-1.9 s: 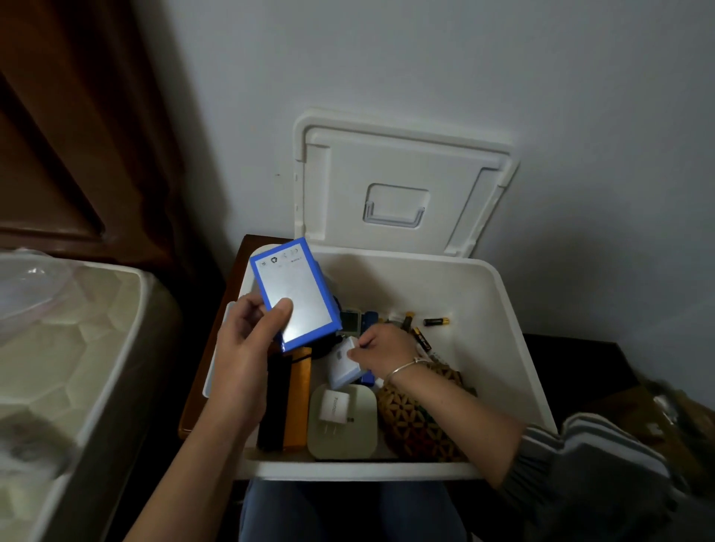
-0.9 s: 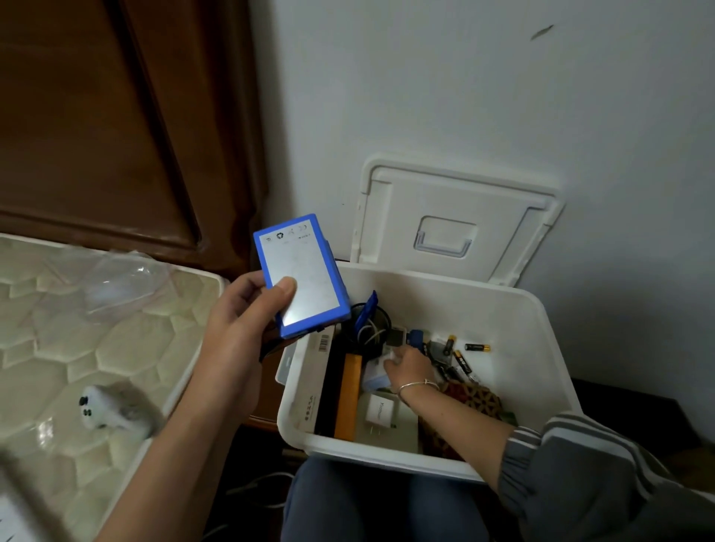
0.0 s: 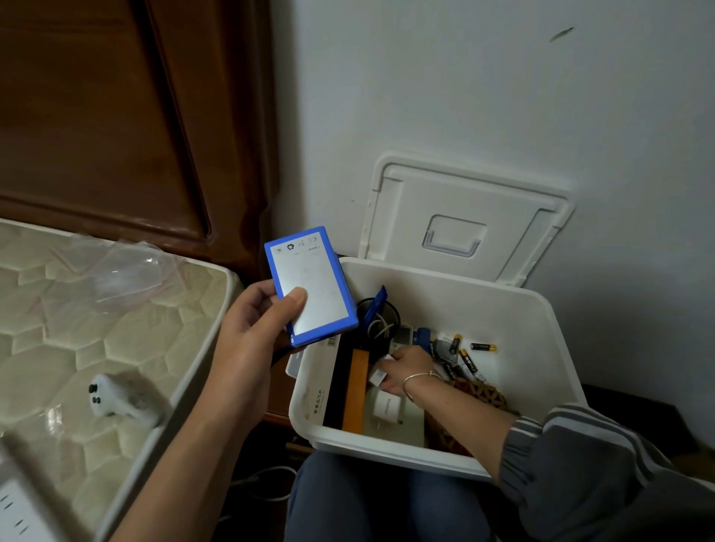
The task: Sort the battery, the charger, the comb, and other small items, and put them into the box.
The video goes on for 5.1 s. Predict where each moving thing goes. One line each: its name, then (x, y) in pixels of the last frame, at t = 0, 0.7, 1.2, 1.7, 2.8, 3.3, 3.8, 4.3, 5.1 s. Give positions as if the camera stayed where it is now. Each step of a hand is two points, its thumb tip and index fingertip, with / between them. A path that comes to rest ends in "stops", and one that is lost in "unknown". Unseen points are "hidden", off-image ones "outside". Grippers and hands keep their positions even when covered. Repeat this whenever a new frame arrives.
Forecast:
blue battery pack with black cables: (311, 286) (310, 288) (356, 294) (502, 343) (574, 325) (542, 325) (528, 337) (548, 355) (562, 348)
small white carton: (380, 374) (377, 359) stops
left hand: (303, 291)/(299, 284) (297, 293)/(298, 286) (348, 291)/(342, 284) (499, 340)/(487, 329) (499, 369)/(507, 395) (522, 319)/(520, 326) (520, 300)/(519, 318) (548, 320)/(526, 317) (486, 373)/(482, 373)
right hand: (379, 365)/(384, 372) (372, 373)/(380, 380) (409, 301)/(392, 317) (519, 324)/(503, 320) (568, 326)/(568, 313) (559, 316)/(535, 321) (550, 323)/(502, 351) (544, 367)/(539, 358) (559, 355)/(560, 364)

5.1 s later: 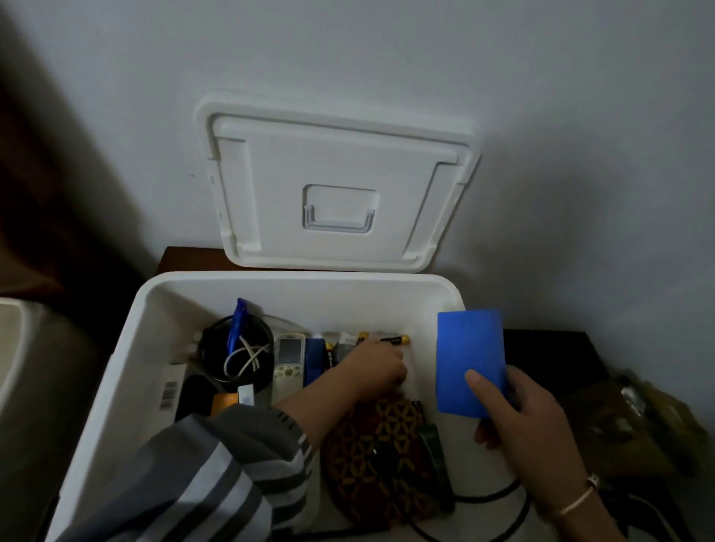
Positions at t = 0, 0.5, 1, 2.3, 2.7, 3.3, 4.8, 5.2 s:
blue battery pack with black cables: (470, 362) (493, 360) (486, 360) (483, 358) (480, 358) (406, 358) (408, 354) (413, 360)
black and gold AA battery: (394, 340) (394, 340) (394, 340) hidden hidden (296, 365) stops
left hand: (397, 376)/(395, 374) (421, 396)/(419, 384) (411, 377)/(401, 368) (395, 352)/(404, 329) (397, 349)/(406, 331) (303, 367)/(298, 382) (299, 366)/(293, 372) (300, 370)/(296, 377)
right hand: (466, 373)/(469, 384) (494, 377)/(481, 377) (489, 377)/(478, 373) (482, 367)/(478, 378) (484, 373)/(478, 382) (401, 363)/(426, 389) (409, 358)/(421, 360) (443, 361)/(457, 348)

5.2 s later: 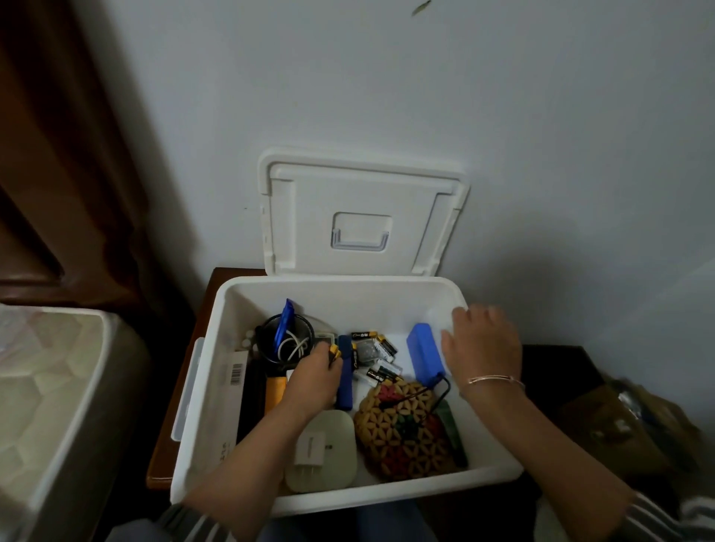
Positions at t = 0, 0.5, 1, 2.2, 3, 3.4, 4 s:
black and gold AA battery: (335, 351) (368, 357) (391, 338) (402, 334) stops
black and gold AA battery: (332, 358) hidden hidden (399, 347) (399, 353) (400, 358) (403, 351)
left hand: (338, 355)/(334, 362) (370, 359)/(372, 374) (385, 342)/(385, 337) (383, 368)/(391, 345) (399, 354)/(399, 340) (398, 348)/(398, 340) (377, 373)/(383, 357)
right hand: (452, 340)/(462, 328) (458, 327)/(462, 315) (460, 324)/(464, 308) (458, 323)/(466, 302) stops

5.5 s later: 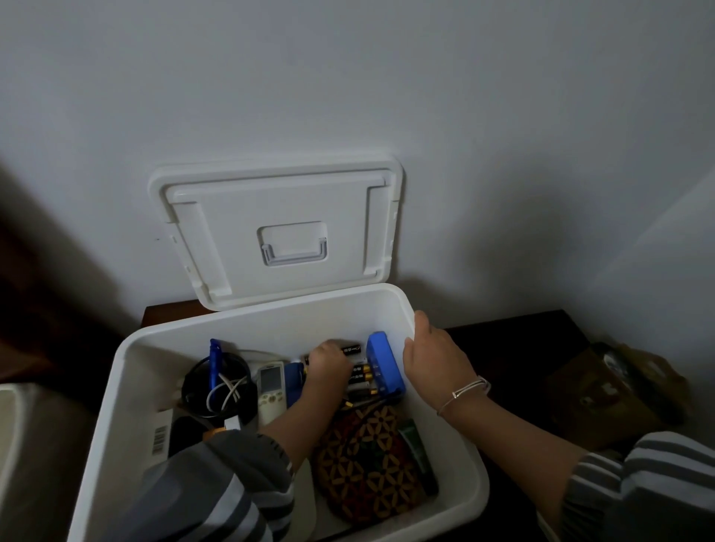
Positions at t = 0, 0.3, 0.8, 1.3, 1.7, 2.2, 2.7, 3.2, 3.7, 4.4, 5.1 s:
small grey and white packet: hidden hidden hidden hidden hidden (323, 362) (333, 373) (327, 365) (326, 363) hidden hidden
left hand: (330, 361)/(328, 352) (325, 363)/(325, 361) (344, 358)/(345, 348) (341, 366)/(344, 341) (346, 375)/(350, 350) (341, 380)/(345, 378) (327, 384)/(335, 377) (330, 393)/(336, 369) (326, 381)/(327, 372) (363, 370)/(354, 365) (349, 371)/(350, 368)

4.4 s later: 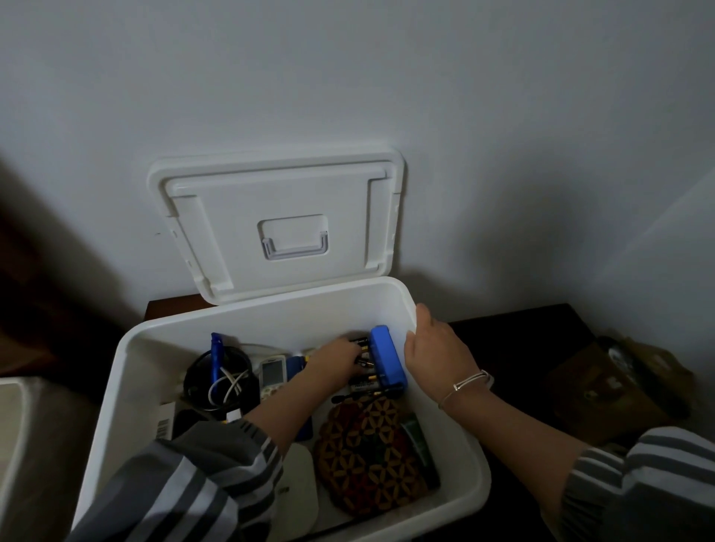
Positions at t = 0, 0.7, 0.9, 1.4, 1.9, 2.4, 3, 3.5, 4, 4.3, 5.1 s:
small grey and white packet: hidden hidden hidden hidden (326, 364) (329, 362) (334, 364) (326, 349) (242, 342) stops
left hand: (365, 364)/(356, 359) (350, 365)/(352, 362) (351, 365)/(351, 361) (350, 367)/(354, 347) (319, 368)/(321, 340) (310, 407)/(315, 396) (304, 403)/(309, 397) (320, 361)/(310, 363) (218, 355)/(224, 333) (215, 353)/(221, 333) (218, 354)/(227, 334)
right hand: (408, 325)/(416, 301) (407, 325)/(415, 306) (407, 326)/(415, 305) (410, 327)/(415, 305) (407, 327)/(415, 305) (409, 326)/(416, 305) (409, 327)/(415, 307) (408, 327)/(416, 311) (316, 365)/(310, 342) (313, 389)/(310, 360) (362, 357)/(349, 339)

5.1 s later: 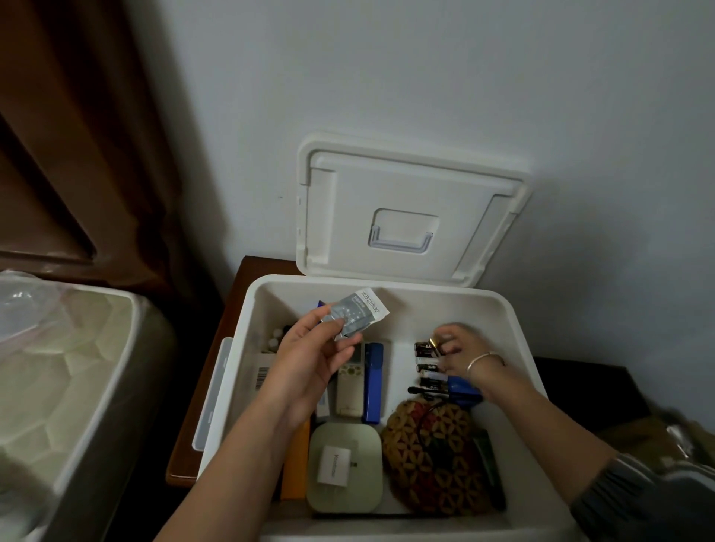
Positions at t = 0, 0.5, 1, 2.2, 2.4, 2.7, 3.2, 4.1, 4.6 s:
small grey and white packet: (356, 313) (365, 318) (364, 319) (364, 322) (365, 324) (361, 326) (356, 326) (398, 348) (414, 346)
left hand: (342, 322)/(349, 306) (351, 325)/(358, 311) (352, 325)/(357, 309) (352, 328)/(356, 313) (352, 327)/(356, 314) (350, 329)/(355, 316) (347, 330)/(352, 318) (392, 355)/(393, 339) (392, 352)/(399, 340)
right hand: (444, 362)/(432, 342) (451, 355)/(439, 347) (436, 366)/(435, 369) (432, 355)/(432, 343) (443, 353)/(436, 342) (448, 352)/(434, 342) (436, 360)/(426, 351) (510, 349)/(516, 350) (509, 348)/(514, 346)

